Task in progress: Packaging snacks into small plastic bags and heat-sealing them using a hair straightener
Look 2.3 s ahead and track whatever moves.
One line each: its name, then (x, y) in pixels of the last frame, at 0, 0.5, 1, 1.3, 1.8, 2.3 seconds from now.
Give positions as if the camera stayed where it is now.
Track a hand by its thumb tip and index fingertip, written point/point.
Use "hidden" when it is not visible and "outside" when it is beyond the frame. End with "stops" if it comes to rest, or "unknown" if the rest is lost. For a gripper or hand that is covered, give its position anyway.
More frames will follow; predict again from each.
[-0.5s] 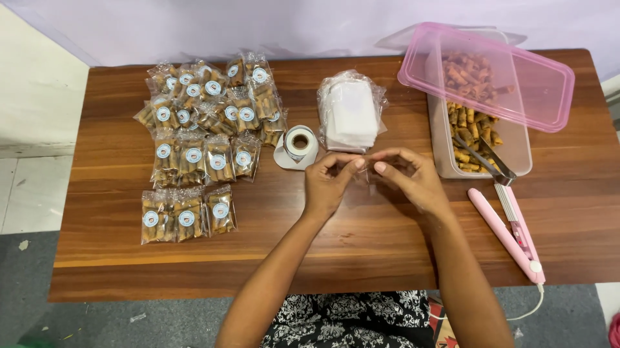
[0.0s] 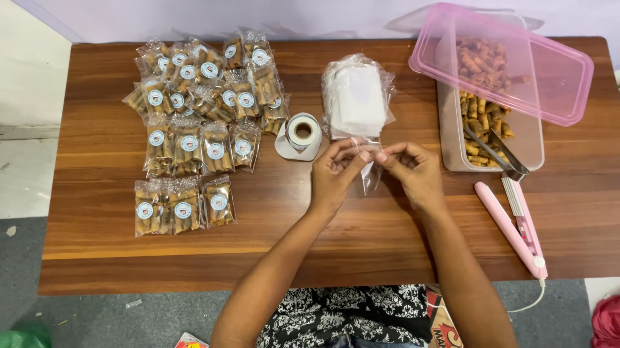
small clear plastic bag: (370, 170) (368, 169) (375, 165) (373, 166) (385, 170) (386, 166)
left hand: (371, 153)/(363, 137) (372, 159)/(362, 148) (371, 158)/(367, 153) (369, 158)/(366, 154) (388, 175)/(383, 163) (382, 172)/(372, 146)
right hand: (374, 155)/(379, 150) (385, 152)/(387, 142) (392, 152)/(389, 167) (385, 159)/(384, 165) (391, 158)/(392, 150) (402, 153)/(404, 142)

